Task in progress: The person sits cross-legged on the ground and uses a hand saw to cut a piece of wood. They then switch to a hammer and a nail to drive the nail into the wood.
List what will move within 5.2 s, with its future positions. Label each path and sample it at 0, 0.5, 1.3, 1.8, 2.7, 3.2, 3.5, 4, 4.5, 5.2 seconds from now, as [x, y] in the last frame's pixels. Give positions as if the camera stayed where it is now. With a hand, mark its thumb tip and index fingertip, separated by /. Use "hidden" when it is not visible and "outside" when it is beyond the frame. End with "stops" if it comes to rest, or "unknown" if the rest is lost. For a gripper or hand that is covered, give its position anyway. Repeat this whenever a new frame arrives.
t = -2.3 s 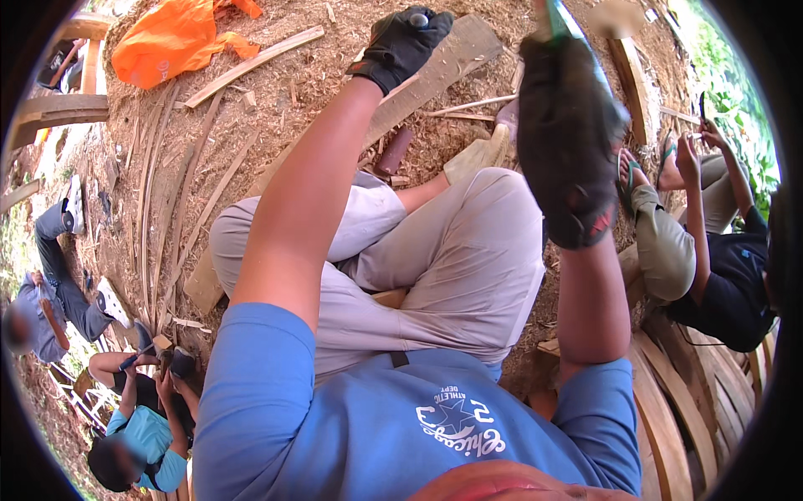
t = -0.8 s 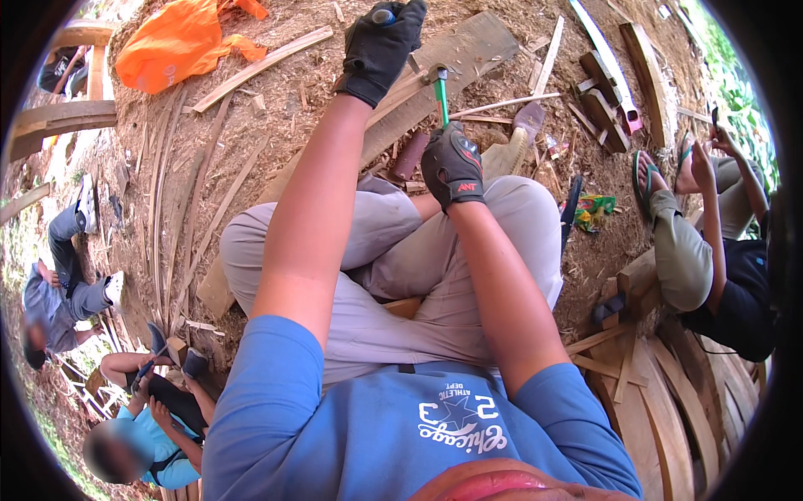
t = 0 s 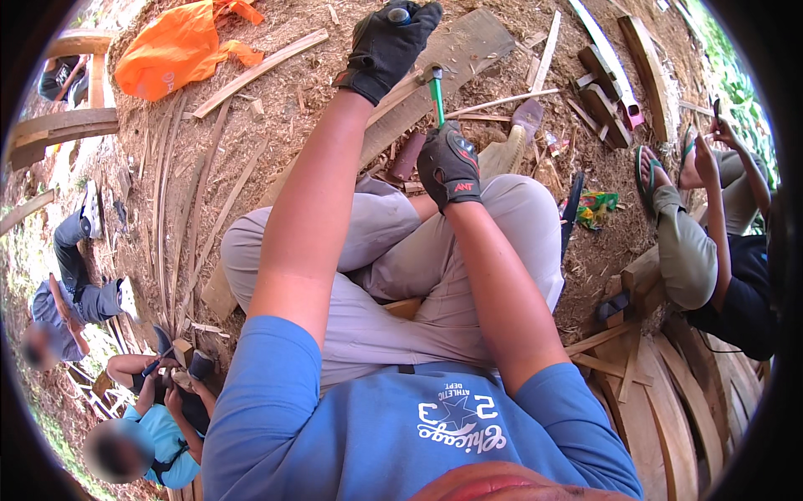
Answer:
green-handled claw hammer: [439, 101] [438, 101] [437, 99] [437, 99] [435, 100] [437, 99] [437, 99] [436, 99] [436, 99] [464, 85]
blue-handled chisel: [401, 21] [405, 21] [403, 19] [407, 20] [408, 19] [407, 17] [410, 16] [413, 8] [428, 5] [415, 8]
left hand: [437, 13]/[423, 37] [440, 12]/[424, 35] [438, 9]/[426, 31] [445, 11]/[427, 37] [446, 12]/[430, 37] [439, 7]/[424, 29] [438, 9]/[426, 27] [443, 5]/[425, 18] [452, 10]/[440, 17] [447, 10]/[435, 18]
right hand: [431, 138]/[441, 139] [429, 138]/[440, 139] [428, 138]/[440, 139] [427, 138]/[438, 140] [427, 138]/[437, 139] [428, 139]/[439, 140] [428, 138]/[439, 139] [427, 138]/[437, 140] [426, 138]/[438, 139] [459, 115]/[465, 126]

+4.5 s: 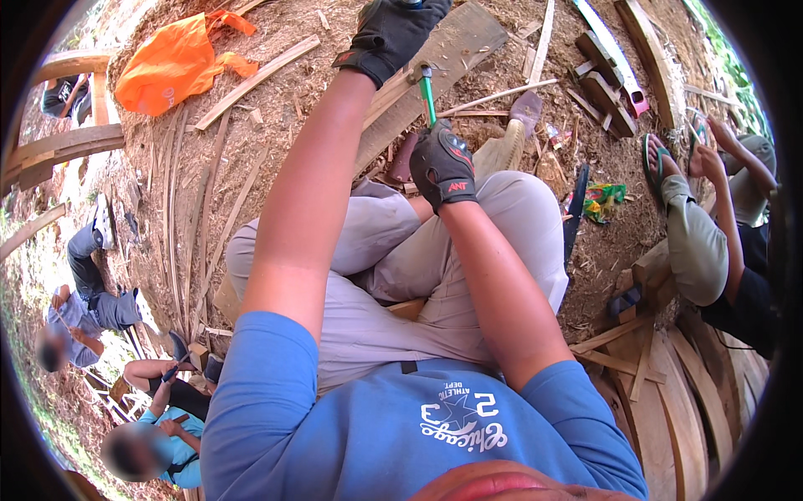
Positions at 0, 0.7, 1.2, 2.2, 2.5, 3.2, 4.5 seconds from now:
green-handled claw hammer: [429, 98] [455, 82] [467, 35] outside [477, 31] [437, 92] [434, 86]
blue-handled chisel: [412, 4] [398, 8] [420, 16] [405, 22] [399, 19] [360, 40] [378, 23]
left hand: [436, 7]/[425, 15] [430, 6]/[420, 16] [449, 14]/[434, 26] [434, 21]/[418, 32] [428, 17]/[415, 35] [383, 16]/[386, 37] [413, 15]/[406, 35]
right hand: [422, 138]/[434, 138] [450, 114]/[459, 124] [485, 77]/[498, 79] [505, 36]/[535, 48] [474, 90]/[487, 97] [431, 129]/[441, 130] [430, 122]/[439, 123]

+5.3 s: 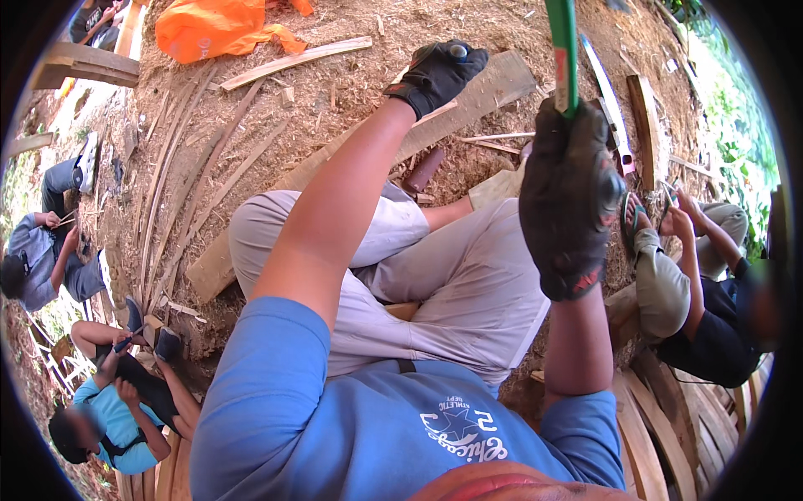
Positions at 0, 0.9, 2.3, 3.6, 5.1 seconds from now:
green-handled claw hammer: [565, 56] [506, 100] [506, 128] [462, 120] [456, 119]
blue-handled chisel: [458, 54] [460, 60] [446, 67] [437, 59] [435, 56]
left hand: [486, 58]/[466, 69] [488, 69]/[472, 75] [471, 73]/[457, 75] [459, 49]/[444, 64] [447, 54]/[451, 62]
right hand: [537, 117]/[547, 122] [525, 146]/[536, 152] [496, 171]/[501, 178] [454, 158]/[460, 157] [450, 152]/[452, 155]

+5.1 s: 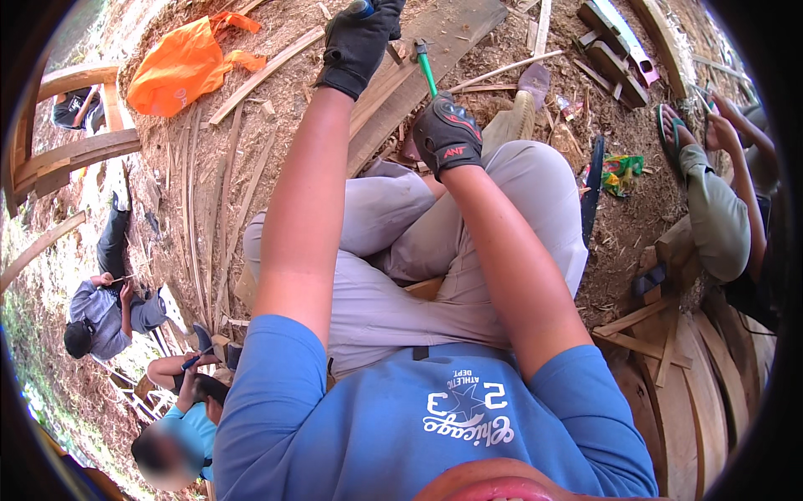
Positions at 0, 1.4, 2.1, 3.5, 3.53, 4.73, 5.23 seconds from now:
green-handled claw hammer: [428, 74] outside [410, 28] [430, 73] stops
blue-handled chisel: [374, 21] [367, 8] [392, 13] [360, 43] [355, 44] [363, 27] [366, 22]
left hand: [386, 13]/[394, 20] outside/[396, 24] [415, 7]/[412, 23] [375, 22]/[382, 29] [368, 21]/[375, 29] [391, 8]/[388, 33] [395, 3]/[395, 31]
right hand: [433, 111]/[439, 112] [458, 47]/[472, 59] [437, 74]/[459, 80] [434, 117]/[444, 112] stops

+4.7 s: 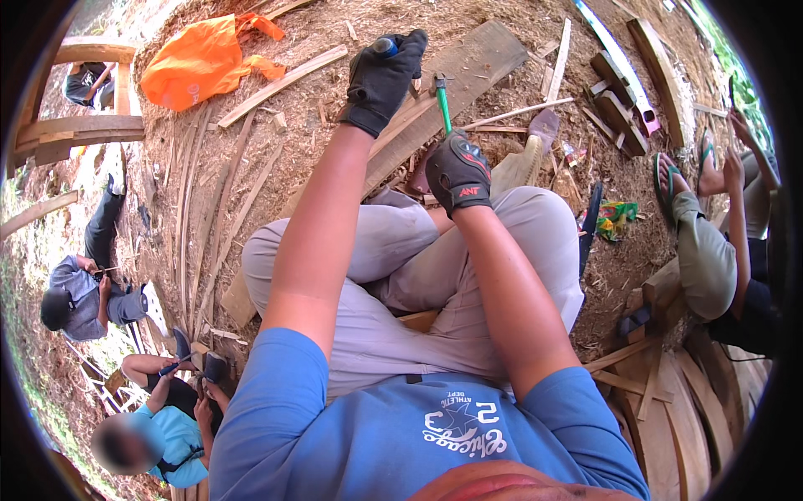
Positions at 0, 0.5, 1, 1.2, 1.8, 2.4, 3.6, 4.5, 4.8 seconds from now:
green-handled claw hammer: [444, 108] [445, 107] [442, 108] [447, 105] [447, 31] [448, 39] [446, 111] [441, 113] [440, 113]
blue-handled chisel: [391, 54] [396, 49] [404, 45] [410, 44] [426, 44] [419, 49] [377, 93] [330, 87] [372, 56]
left hand: [422, 40]/[415, 64] [428, 35]/[422, 63] [437, 39]/[427, 60] [441, 40]/[432, 56] [444, 47]/[438, 55] [446, 45]/[434, 66] [404, 75]/[405, 86] [322, 50]/[331, 81] [395, 35]/[398, 65]
right hand: [439, 157]/[450, 150] [440, 154]/[450, 149] [438, 156]/[450, 150] [442, 147]/[452, 147] [469, 96]/[495, 104] [468, 105]/[491, 114] [444, 147]/[452, 154] [430, 171]/[448, 154] [431, 171]/[448, 155]

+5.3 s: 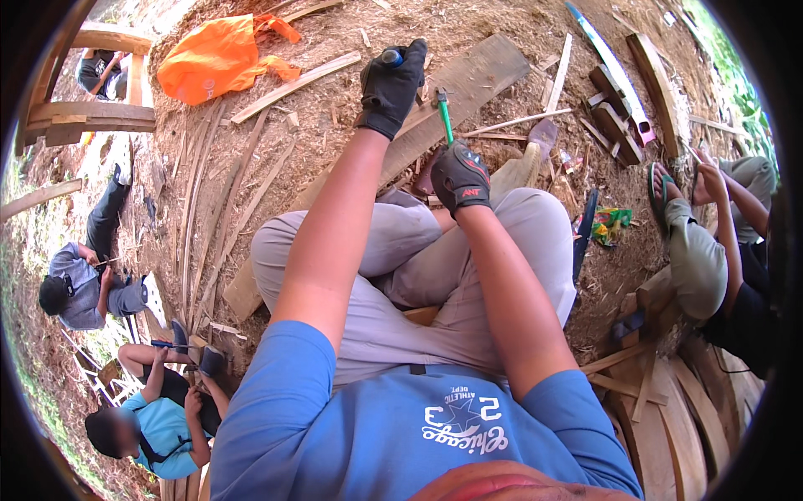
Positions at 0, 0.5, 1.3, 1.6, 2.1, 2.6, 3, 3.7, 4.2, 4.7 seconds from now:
green-handled claw hammer: [445, 119] [444, 120] [456, 68] [461, 14] [443, 85] [444, 97] [459, 94] [448, 117] stops
blue-handled chisel: [398, 64] [401, 62] [413, 63] [405, 63] [414, 63] [420, 68] [423, 66] [368, 97] [361, 91] [392, 73]
left hand: [420, 45]/[419, 74] [429, 47]/[420, 74] [438, 48]/[427, 70] [429, 52]/[422, 71] [437, 49]/[428, 70] [438, 51]/[435, 67] [440, 58]/[431, 75] [349, 68]/[361, 89] [350, 58]/[363, 85] [422, 57]/[413, 68]
right hand: [440, 165]/[452, 157] [440, 163]/[450, 157] [479, 108]/[492, 108] [472, 92]/[487, 95] [463, 125]/[482, 129] [461, 144]/[481, 147] [464, 140]/[479, 144] [448, 159]/[455, 155] [447, 160]/[456, 157] [441, 171]/[456, 159]

